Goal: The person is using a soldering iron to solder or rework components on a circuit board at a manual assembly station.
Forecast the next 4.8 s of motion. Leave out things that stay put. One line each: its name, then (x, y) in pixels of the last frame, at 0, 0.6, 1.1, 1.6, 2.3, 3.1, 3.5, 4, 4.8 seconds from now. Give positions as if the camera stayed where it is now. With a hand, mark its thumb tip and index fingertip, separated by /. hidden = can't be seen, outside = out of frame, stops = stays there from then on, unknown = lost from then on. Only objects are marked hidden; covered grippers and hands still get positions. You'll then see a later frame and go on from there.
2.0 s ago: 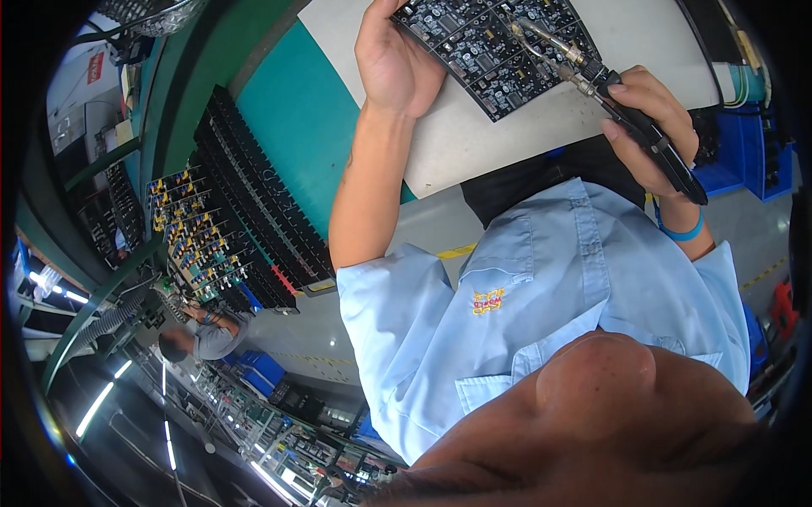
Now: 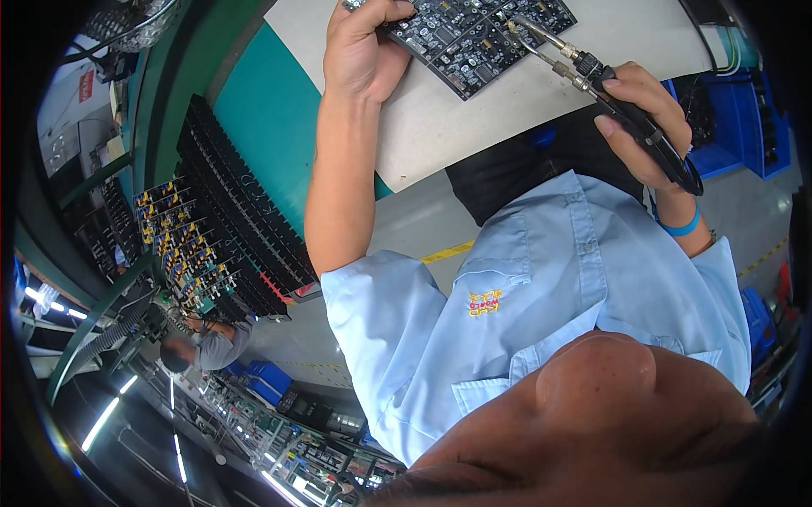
black twin-tip soldering iron: (619, 104) (626, 98) (672, 58) (626, 105) (623, 113) (672, 21) (672, 22) (673, 24) (668, 19)
left hand: (409, 15)/outside (408, 12)/outside (388, 2)/outside (404, 8)/outside (406, 10)/outside outside outside outside (384, 12)/outside
right hand: (602, 119)/(600, 83) (610, 116)/(612, 81) (639, 68)/(653, 26) (620, 115)/(617, 83) (612, 127)/(601, 94) (641, 5)/outside (643, 8)/outside (639, 8)/outside (638, 9)/outside

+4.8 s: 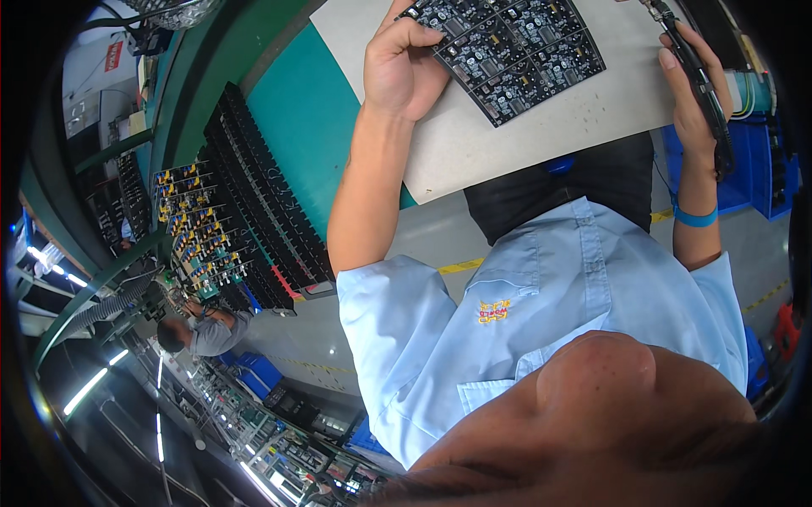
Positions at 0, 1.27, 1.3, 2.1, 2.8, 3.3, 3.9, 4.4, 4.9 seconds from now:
black circuit board panel: (504, 46) (507, 35) (506, 36) (494, 34) (501, 52) (516, 84) (555, 92) (557, 87) (578, 100)
black twin-tip soldering iron: (689, 66) outside outside outside stops
left hand: (431, 33)/outside (430, 21)/outside (429, 20)/outside (433, 13)/outside (435, 52)/(413, 16) (486, 154)/(439, 43) (553, 190)/(508, 107) (603, 180)/(428, 25) (628, 225)/(503, 3)
right hand: (663, 54)/(675, 23) (698, 24)/outside (700, 19)/outside (620, 19)/outside (587, 54)/(568, 29) (589, 57)/(569, 34) (591, 125)/(568, 27) (581, 189)/(567, 23) (591, 204)/(587, 33)

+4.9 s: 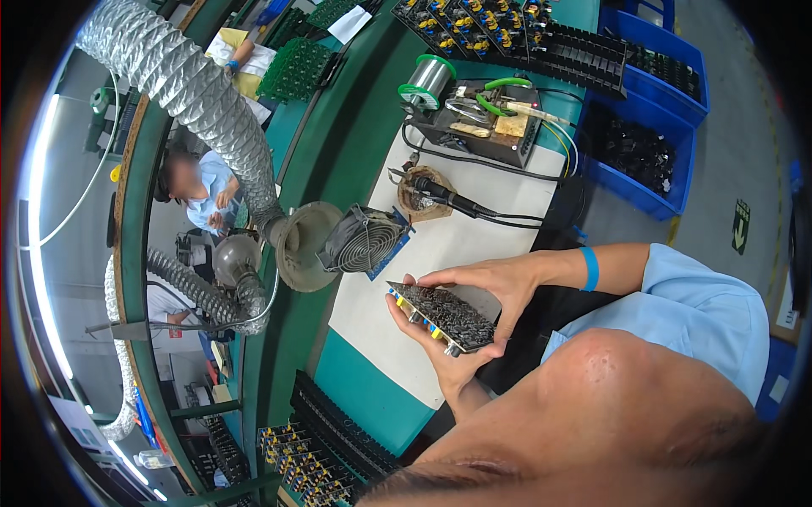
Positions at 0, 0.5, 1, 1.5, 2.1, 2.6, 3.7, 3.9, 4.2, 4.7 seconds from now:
black circuit board panel: (441, 317) (431, 330) (397, 384) (373, 475) outside outside hidden hidden hidden (322, 499)
left hand: (507, 350)/(391, 293) (465, 346)/(367, 323) (420, 408)/(339, 393) (391, 480)/(337, 492) outside (326, 503)/outside (335, 496)/outside (336, 493)/outside (350, 501)/outside (335, 495)/outside
right hand: (503, 350)/(422, 282) (469, 320)/(433, 273) (453, 300)/(446, 288) (457, 285)/(442, 278) (451, 280)/(436, 272) (455, 273)/(441, 262) (450, 247)/(438, 237) (455, 241)/(443, 231) (464, 249)/(451, 240) (463, 282)/(447, 276)

